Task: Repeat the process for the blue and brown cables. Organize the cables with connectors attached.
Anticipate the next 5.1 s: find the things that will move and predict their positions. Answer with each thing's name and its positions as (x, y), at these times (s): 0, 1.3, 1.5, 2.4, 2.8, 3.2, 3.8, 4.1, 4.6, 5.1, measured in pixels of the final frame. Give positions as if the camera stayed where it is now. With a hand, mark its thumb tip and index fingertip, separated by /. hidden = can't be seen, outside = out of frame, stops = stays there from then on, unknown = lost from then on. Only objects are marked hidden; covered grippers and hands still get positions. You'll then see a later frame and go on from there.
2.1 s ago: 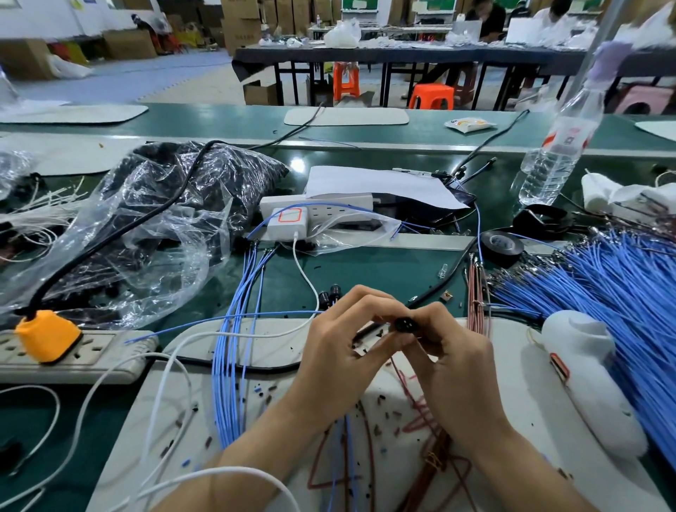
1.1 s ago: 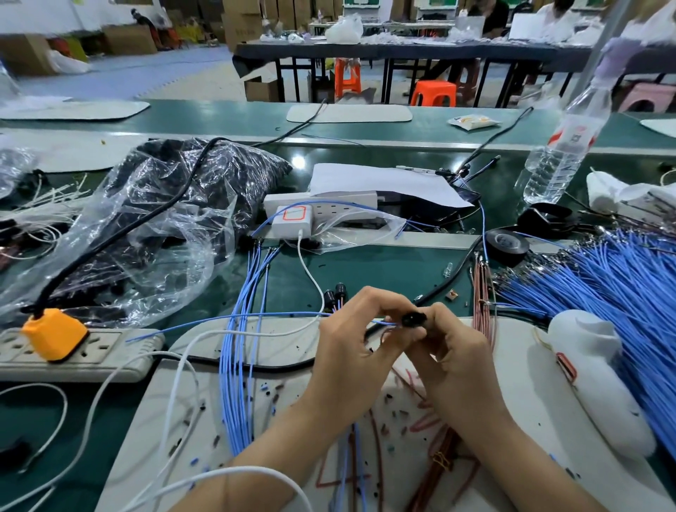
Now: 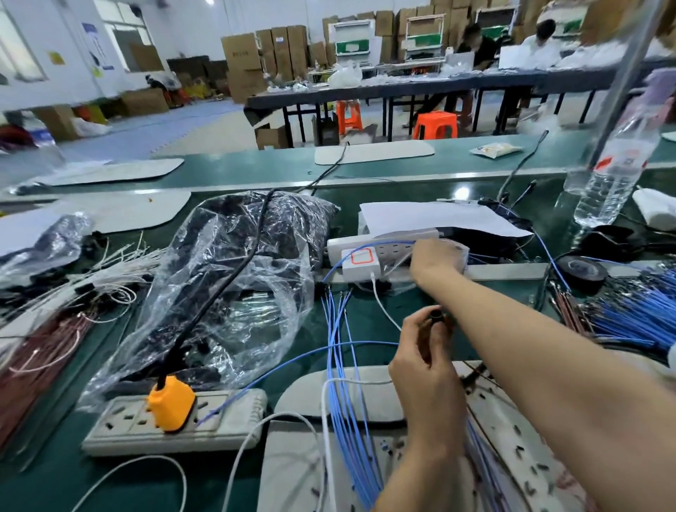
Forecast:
black connector with blue and brown cables: (436, 316) (499, 348) (504, 351) (513, 370) (530, 388) (529, 379) (541, 372) (539, 370) (667, 300) (448, 307)
tiny clear bulb: hidden (545, 342) (540, 344) (535, 366) hidden hidden hidden hidden hidden hidden
left hand: (437, 323)/(448, 308) (520, 355)/(524, 339) (517, 359)/(532, 341) (542, 377)/(535, 363) (552, 402)/(552, 392) (542, 383)/(543, 387) (553, 370)/(551, 360) (559, 373)/(565, 344) (569, 389)/(606, 351) (525, 448)/(515, 422)
right hand: (432, 254)/(429, 253) (553, 349)/(548, 339) (539, 354)/(545, 345) (546, 368)/(542, 370) (555, 392)/(566, 392) (546, 376)/(560, 382) (589, 367)/(513, 368) (573, 372)/(524, 363) outside/(639, 285) (461, 290)/(455, 289)

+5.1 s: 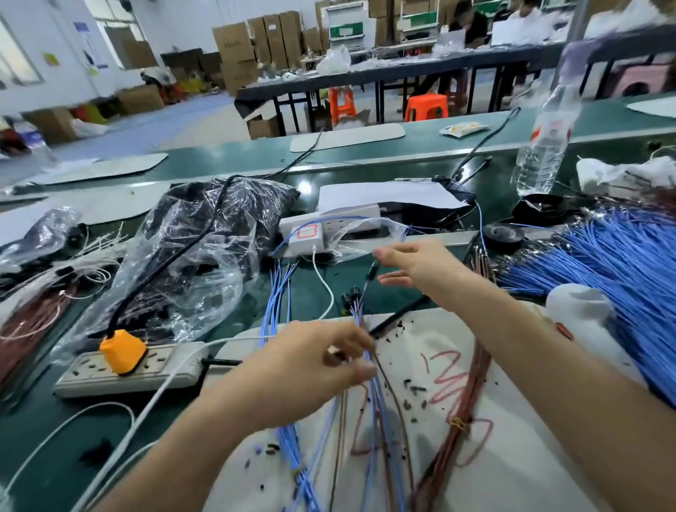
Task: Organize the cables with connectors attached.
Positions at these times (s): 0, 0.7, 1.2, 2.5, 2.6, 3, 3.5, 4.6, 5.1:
blue cable: hidden hidden hidden hidden hidden hidden hidden (280, 352) (316, 331)
white power strip with charger: (330, 227) (330, 227) (330, 227) (327, 211) (325, 211) (326, 220) stops
left hand: (379, 362)/(381, 347) (367, 329)/(358, 302) (342, 243)/(347, 239) (333, 238)/(351, 225) (329, 239)/(345, 229) (274, 303)/(275, 316) (292, 269)/(304, 269) (299, 304)/(283, 299) (354, 273)/(344, 262)
right hand: (372, 251)/(374, 253) (488, 314)/(447, 280) (391, 241)/(378, 235) (402, 258)/(402, 240) (397, 258)/(396, 233) (368, 266)/(361, 259) (342, 273)/(341, 259) (351, 292)/(331, 294) (348, 267)/(341, 278)

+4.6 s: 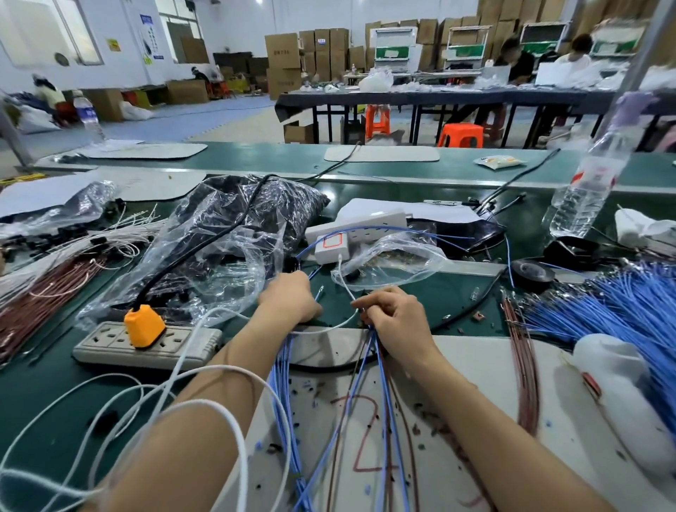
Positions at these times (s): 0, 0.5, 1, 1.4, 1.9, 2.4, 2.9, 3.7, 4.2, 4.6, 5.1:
black connector: hidden hidden hidden (385, 273) (426, 313) (417, 311) (431, 326) (434, 326) (520, 296) (489, 300) (435, 326)
blue cable: (290, 354) (332, 339) (455, 255) (423, 257) (488, 293) (524, 302) (521, 315) (499, 274) (417, 276) (383, 302) (315, 294)
left hand: (316, 309)/(302, 301) (378, 287)/(369, 275) (354, 323)/(363, 339) (391, 283)/(406, 290) (419, 315)/(435, 305) (424, 324)/(423, 302) (428, 334)/(434, 320) (436, 338)/(429, 331) (311, 279)/(332, 267) (351, 273)/(353, 259) (429, 329)/(432, 320)
right hand: (371, 306)/(351, 304) (372, 280)/(365, 289) (509, 236)/(503, 234) (389, 258)/(368, 275) (440, 305)/(419, 324) (483, 297)/(489, 289) (456, 315)/(453, 310) (441, 320)/(432, 318) (535, 293)/(549, 295) (501, 287)/(506, 287) (425, 329)/(442, 310)

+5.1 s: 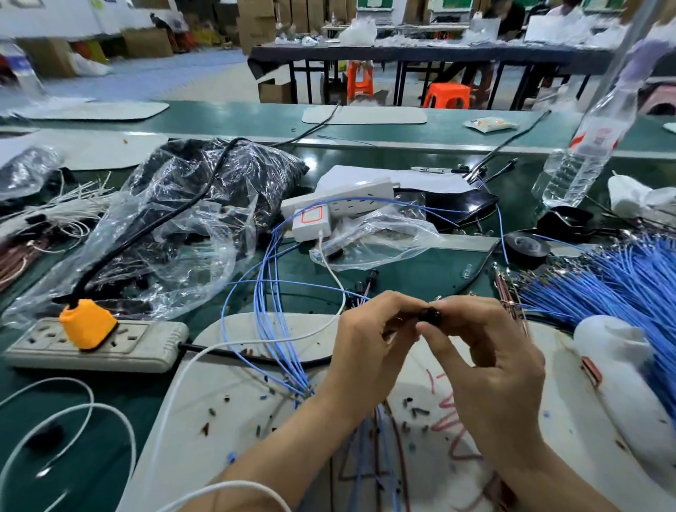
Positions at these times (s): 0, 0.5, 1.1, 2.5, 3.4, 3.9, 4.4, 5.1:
black connector: (429, 316) (434, 317) (433, 322) (426, 302) (390, 288) (430, 323) (420, 316) (423, 319)
blue cable: (290, 282) (288, 281) (293, 278) (288, 273) (283, 267) (285, 272) (284, 271) (277, 279)
brown cable: hidden hidden hidden hidden (496, 292) (498, 245) (478, 266) (507, 291)
left hand: (421, 317)/(424, 306) (423, 321)/(422, 317) (422, 323)/(429, 320) (424, 313)/(422, 294) (390, 297)/(399, 281) (435, 328)/(434, 314) (429, 323)/(429, 311) (439, 333)/(436, 310)
right hand: (418, 322)/(438, 300) (424, 325)/(436, 309) (428, 326)/(432, 313) (480, 284)/(480, 287) (485, 284)/(475, 296) (480, 284)/(465, 291) (429, 314)/(424, 285) (441, 322)/(424, 307)

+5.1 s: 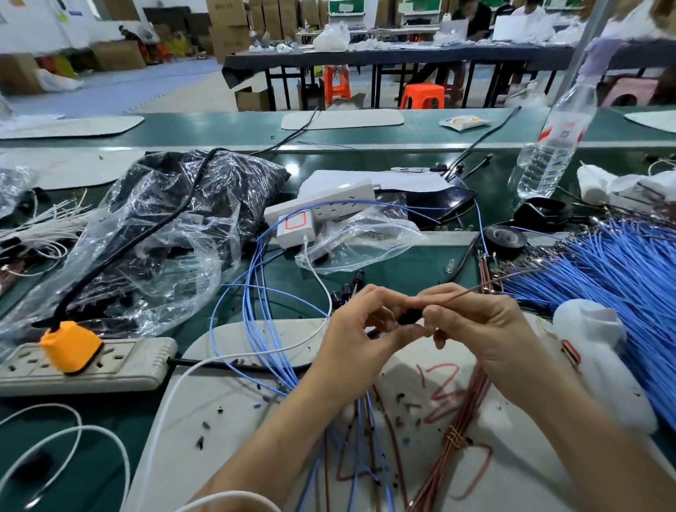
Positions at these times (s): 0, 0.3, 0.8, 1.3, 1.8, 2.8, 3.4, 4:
black connector: (410, 316) (384, 290) (376, 286) (320, 259) (372, 281) (425, 321) (425, 325) (431, 333)
blue cable: (264, 287) (262, 292) (260, 294) (256, 295) (256, 302) (272, 297) stops
brown cable: (486, 283) (421, 242) (397, 349) (367, 364) (387, 385) (391, 438) stops
left hand: (426, 329)/(422, 306) (402, 308)/(388, 289) (399, 303)/(387, 287) (317, 263)/(322, 254) (396, 292)/(386, 275) (431, 328)/(431, 306) (435, 331)/(433, 311) (444, 338)/(433, 321)
right hand: (427, 318)/(409, 304) (397, 340)/(388, 301) (381, 350)/(396, 353) (393, 441)/(379, 452) (379, 368)/(377, 368) (417, 326)/(413, 320) (407, 328)/(412, 325) (411, 334)/(415, 336)

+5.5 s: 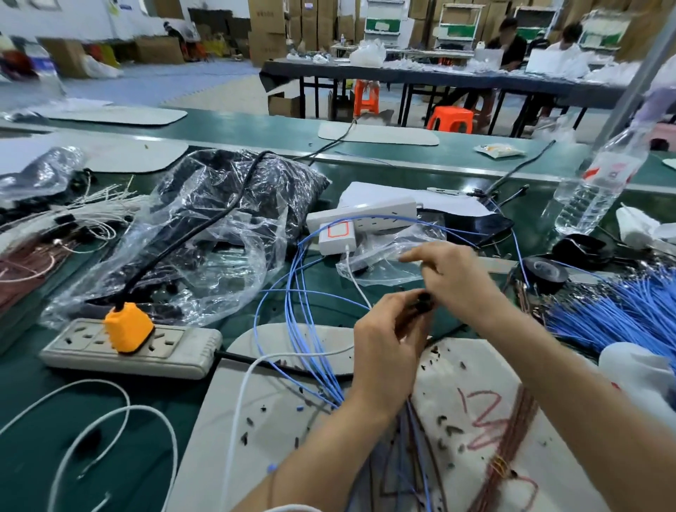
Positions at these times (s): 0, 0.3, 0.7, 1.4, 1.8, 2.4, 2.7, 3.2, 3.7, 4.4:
black connector: (423, 303) (405, 287) (406, 292) (437, 318) (447, 326) (453, 332) (462, 338) (467, 342) (458, 343) (463, 357)
blue cable: (306, 291) (297, 285) (293, 281) (321, 293) (326, 296) (315, 308) (319, 309) (321, 306) (319, 306) (315, 305)
brown cable: (417, 428) (412, 408) (413, 410) (425, 437) (429, 444) (425, 444) (429, 446) (429, 445) (426, 445) (423, 448)
tiny clear bulb: hidden hidden hidden (480, 313) (467, 332) (467, 332) (472, 331) (472, 337) hidden hidden
left hand: (422, 314)/(425, 290) (416, 302)/(411, 274) (411, 294)/(415, 285) (442, 326)/(453, 312) (446, 332)/(462, 319) (454, 338)/(465, 318) (470, 342)/(477, 326) (472, 344)/(472, 343) (464, 349)/(463, 349) (463, 361)/(462, 358)
right hand: (426, 263)/(397, 256) (411, 259)/(405, 254) (413, 244)/(407, 246) (480, 316)/(487, 308) (468, 336)/(468, 325) (467, 338)/(470, 324) (470, 339)/(474, 327) (481, 342)/(474, 339) (462, 340)/(474, 346) (480, 361)/(472, 359)

